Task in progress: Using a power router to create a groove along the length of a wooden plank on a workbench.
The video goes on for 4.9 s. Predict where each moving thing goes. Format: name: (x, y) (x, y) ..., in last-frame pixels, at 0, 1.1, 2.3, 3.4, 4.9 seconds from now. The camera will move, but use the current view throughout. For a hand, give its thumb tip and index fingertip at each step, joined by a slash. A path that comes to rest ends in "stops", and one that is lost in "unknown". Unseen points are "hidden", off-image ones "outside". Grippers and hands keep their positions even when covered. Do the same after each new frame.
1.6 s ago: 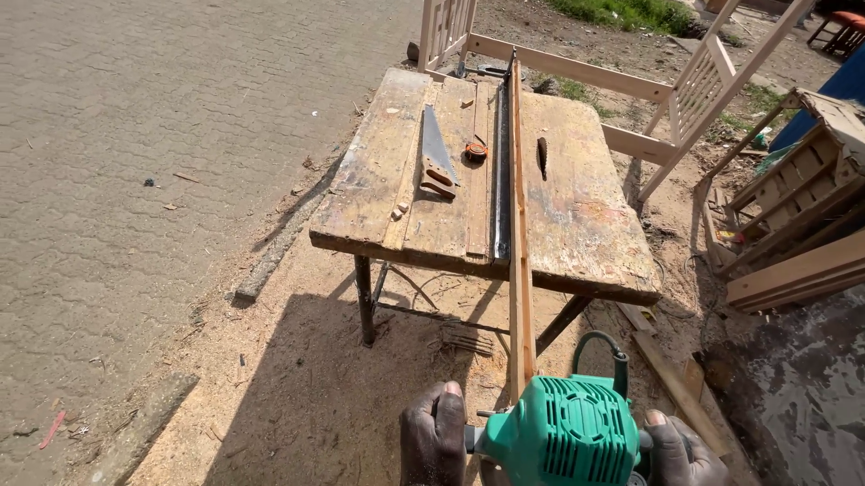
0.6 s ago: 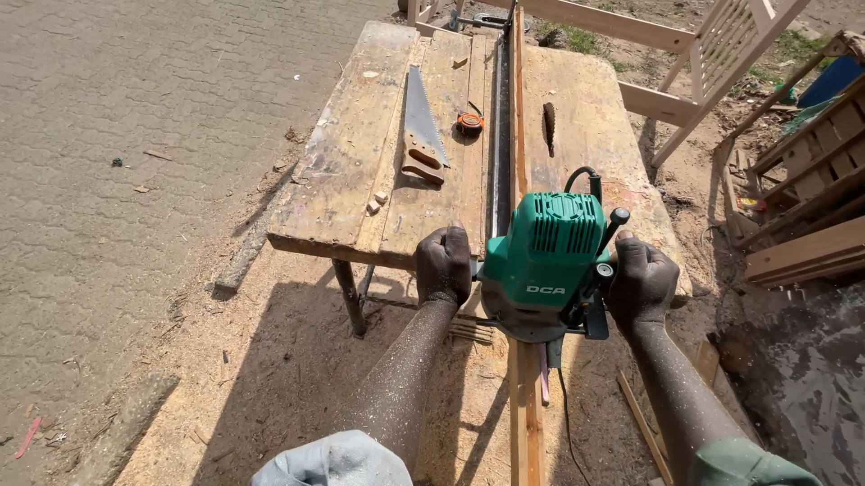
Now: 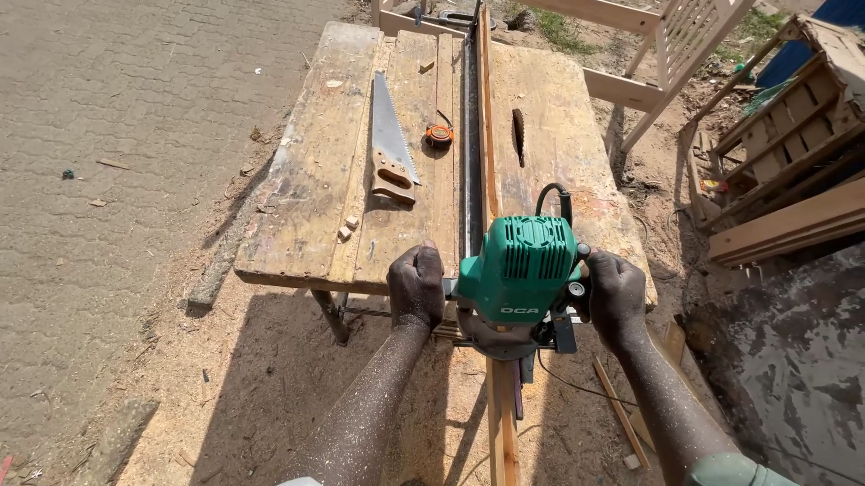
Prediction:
left hand: (426, 243)/(438, 275) (427, 322)/(438, 353) (431, 212)/(445, 244) (441, 141)/(449, 169) (439, 121)/(447, 146)
right hand: (584, 251)/(578, 277) (607, 321)/(593, 356) (585, 217)/(577, 242) (572, 152)/(564, 177) (561, 128)/(556, 151)

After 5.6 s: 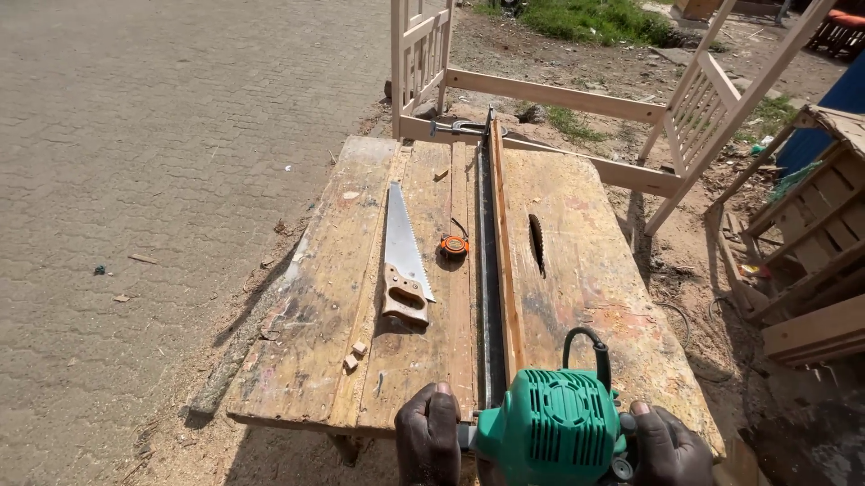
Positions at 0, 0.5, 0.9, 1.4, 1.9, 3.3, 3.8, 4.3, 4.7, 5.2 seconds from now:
left hand: (440, 384)/(449, 425) (446, 355)/(457, 387) (447, 296)/(461, 328) (456, 251)/(466, 276) (450, 327)/(454, 362) (456, 264)/(466, 290) (448, 331)/(462, 365) (436, 420)/(456, 466) (436, 474)/outside outside
right hand: (639, 403)/(649, 406) (620, 366)/(609, 402) (600, 305)/(592, 334) (591, 258)/(585, 283) (624, 348)/(618, 380) (597, 275)/(591, 298) (628, 344)/(619, 380) (669, 437)/(659, 476) outside outside

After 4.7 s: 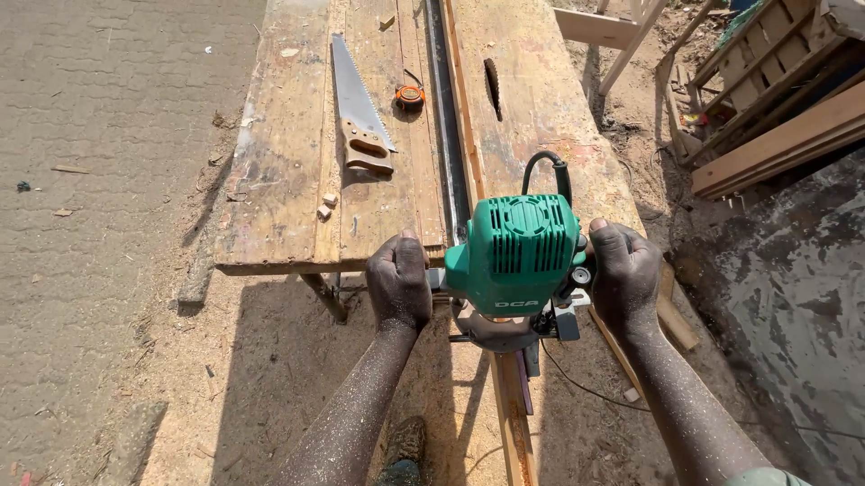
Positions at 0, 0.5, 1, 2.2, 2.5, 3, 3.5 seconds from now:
left hand: (404, 229)/(424, 268) outside outside (415, 251)/(434, 282) (426, 471)/outside (427, 434)/(450, 465) (408, 140)/(424, 170)
right hand: (598, 219)/(588, 253) outside outside (595, 240)/(586, 273) (673, 454)/(648, 485) (636, 404)/(620, 432) (551, 129)/(547, 158)

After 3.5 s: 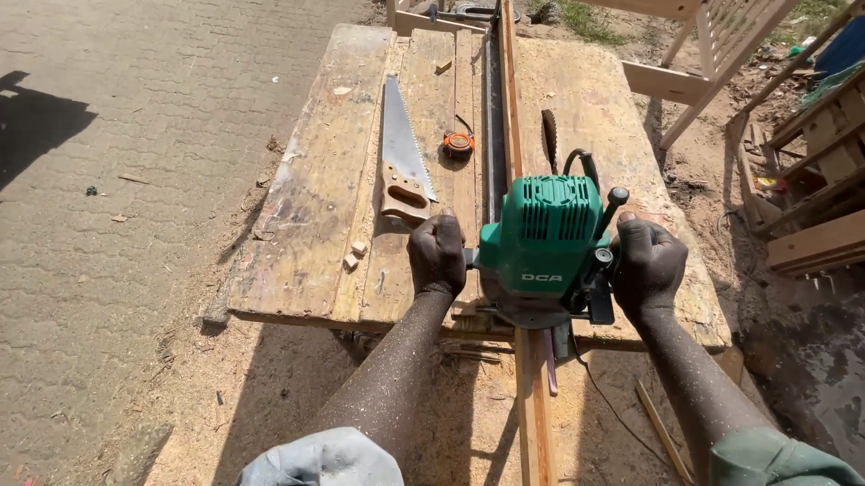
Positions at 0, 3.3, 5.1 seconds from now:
left hand: (445, 209)/(460, 243) (466, 219)/(479, 249) (463, 175)/(460, 199)
right hand: (624, 213)/(615, 246) (584, 187)/(586, 203) (762, 208)/(754, 215)

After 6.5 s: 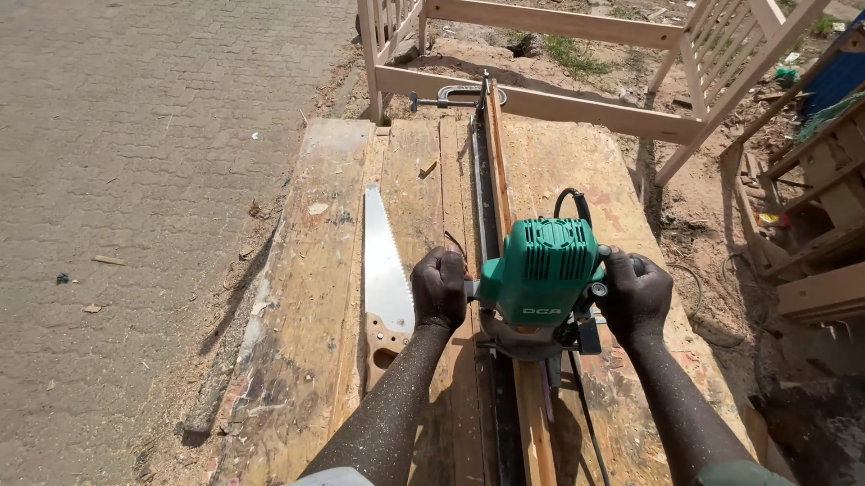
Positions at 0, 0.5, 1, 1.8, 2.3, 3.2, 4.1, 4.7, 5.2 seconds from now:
left hand: (448, 249)/(458, 275) (446, 253)/(458, 280) (455, 356)/(463, 386) (446, 264)/(459, 291) (450, 201)/(459, 226) (454, 290)/(458, 320) (455, 294)/(463, 320) (450, 200)/(454, 226) (449, 194)/(460, 219)
right hand: (615, 251)/(615, 283) (606, 259)/(607, 292) (651, 370)/(661, 405) (610, 263)/(611, 303) (601, 211)/(600, 235) (627, 298)/(633, 338) (619, 297)/(625, 334) (588, 203)/(596, 236) (588, 207)/(587, 229)

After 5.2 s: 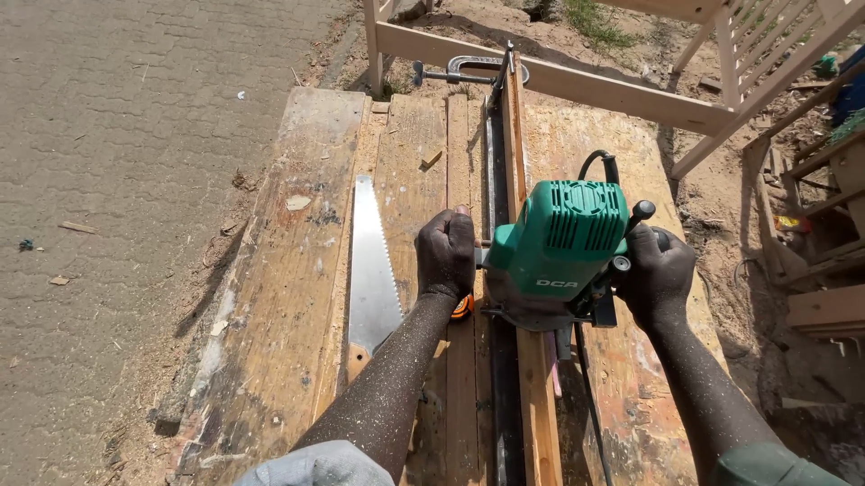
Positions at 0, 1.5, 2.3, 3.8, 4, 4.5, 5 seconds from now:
left hand: (457, 208)/(468, 237) (455, 256)/(458, 290) (460, 165)/(469, 197) (462, 251)/(457, 287) (461, 198)/(458, 234) (462, 118)/(468, 150) (465, 58)/(467, 92)
right hand: (632, 231)/(627, 258) (652, 264)/(655, 321) (625, 186)/(622, 216) (666, 265)/(662, 265) (653, 213)/(648, 257) (621, 136)/(617, 166) (598, 67)/(608, 93)

